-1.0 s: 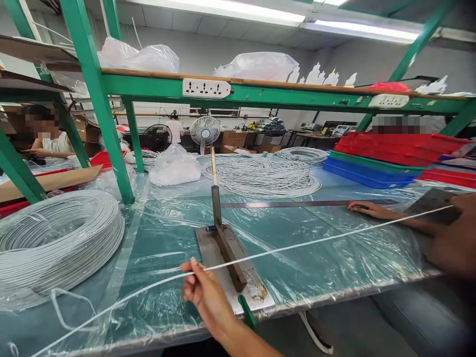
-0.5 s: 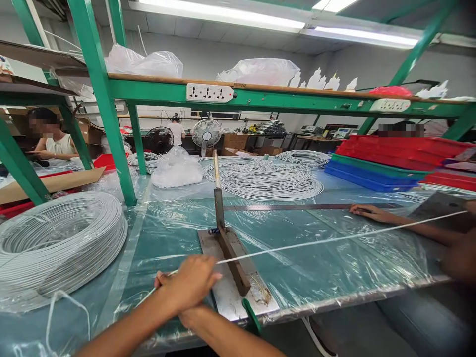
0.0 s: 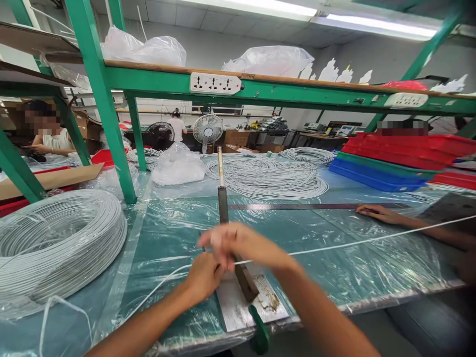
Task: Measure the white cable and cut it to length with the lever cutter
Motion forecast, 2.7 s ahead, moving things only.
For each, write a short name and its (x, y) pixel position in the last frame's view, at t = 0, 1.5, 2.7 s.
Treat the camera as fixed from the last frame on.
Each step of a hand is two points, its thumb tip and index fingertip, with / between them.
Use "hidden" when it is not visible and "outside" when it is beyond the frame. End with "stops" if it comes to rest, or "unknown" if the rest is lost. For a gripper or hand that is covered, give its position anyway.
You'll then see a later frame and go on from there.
white cable: (235, 264) (234, 257) (217, 258)
cutter lever with blade: (222, 182) (293, 284) (309, 271)
left hand: (229, 262)/(230, 274) (233, 255)/(224, 261) (234, 257)/(227, 264)
right hand: (210, 238)/(201, 243) (298, 303)/(284, 289) (337, 242)/(289, 243)

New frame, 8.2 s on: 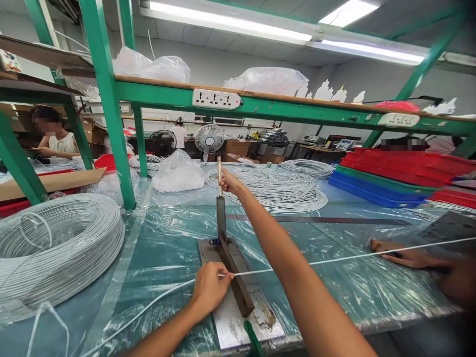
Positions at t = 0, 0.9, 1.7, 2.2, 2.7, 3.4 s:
white cable: (229, 276) (231, 270) (216, 273) (212, 298) (211, 280) (235, 288)
cutter lever with blade: (220, 190) (285, 304) (273, 328) (254, 198) (220, 190) (228, 195)
left hand: (231, 274)/(231, 281) (231, 269)/(224, 277) (232, 268)/(223, 279) (227, 281)/(233, 301) (214, 283)/(219, 301) (215, 272)/(221, 259)
right hand: (216, 172)/(215, 174) (288, 323)/(278, 295) outside/(267, 345) (285, 170)/(251, 184) (216, 169)/(218, 170) (236, 286)/(226, 307)

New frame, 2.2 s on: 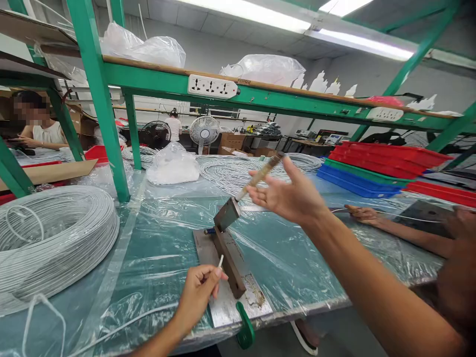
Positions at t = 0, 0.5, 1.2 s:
white cable: (208, 282) (207, 266) (230, 271)
cutter lever with blade: (249, 186) (216, 180) (225, 182)
left hand: (222, 266)/(228, 284) (210, 267)/(215, 285) (212, 257)/(217, 245)
right hand: (281, 158)/(247, 173) (212, 159)/(213, 160) (232, 269)/(222, 289)

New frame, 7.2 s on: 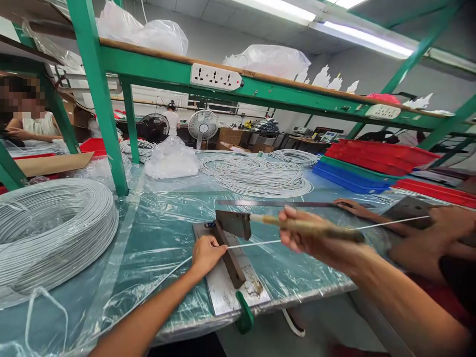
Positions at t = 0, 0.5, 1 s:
white cable: (227, 247) (228, 248) (213, 250)
cutter lever with blade: (279, 222) (280, 276) (265, 297)
right hand: (278, 206)/(272, 216) (275, 292)/(277, 292) (266, 317)/(264, 314)

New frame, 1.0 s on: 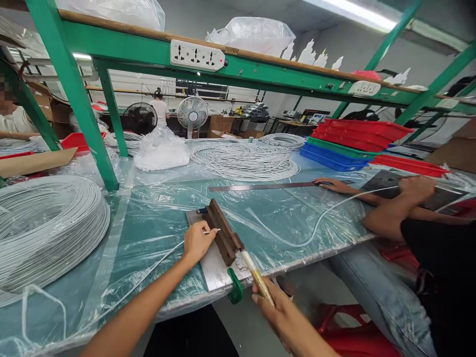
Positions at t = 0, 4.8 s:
white cable: (205, 234) (184, 253)
cutter lever with blade: (253, 270) (205, 163)
right hand: (252, 286)/(252, 285) (168, 245)/(152, 263)

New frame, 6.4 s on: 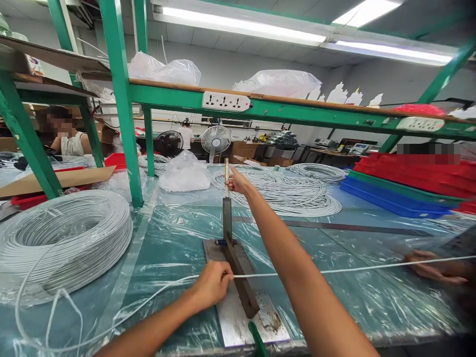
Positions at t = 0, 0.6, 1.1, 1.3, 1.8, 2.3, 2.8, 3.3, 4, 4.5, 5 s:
white cable: (234, 277) (238, 268) (238, 268) (238, 269) stops
cutter lever with blade: (227, 192) (266, 207) (295, 301) (294, 304) (296, 299) (296, 288) (295, 286) (289, 262) (264, 205) (263, 207) (267, 212)
left hand: (229, 277)/(234, 284) (238, 267)/(227, 274) (236, 266)/(228, 273) (236, 266)/(228, 273) (237, 268)/(227, 272) (243, 271)/(226, 274) (241, 273)/(226, 277) (237, 274)/(235, 279) (234, 272)/(234, 280) (242, 270)/(229, 276) (243, 271)/(230, 278)
right hand: (225, 172)/(222, 177) (281, 188)/(266, 198) (301, 312)/(283, 289) (292, 320)/(278, 303) (291, 318)/(279, 300) (301, 308)/(293, 300) (297, 298)/(292, 296) (293, 259)/(288, 261) (271, 184)/(268, 198) (273, 183)/(271, 197) (276, 195)/(275, 205)

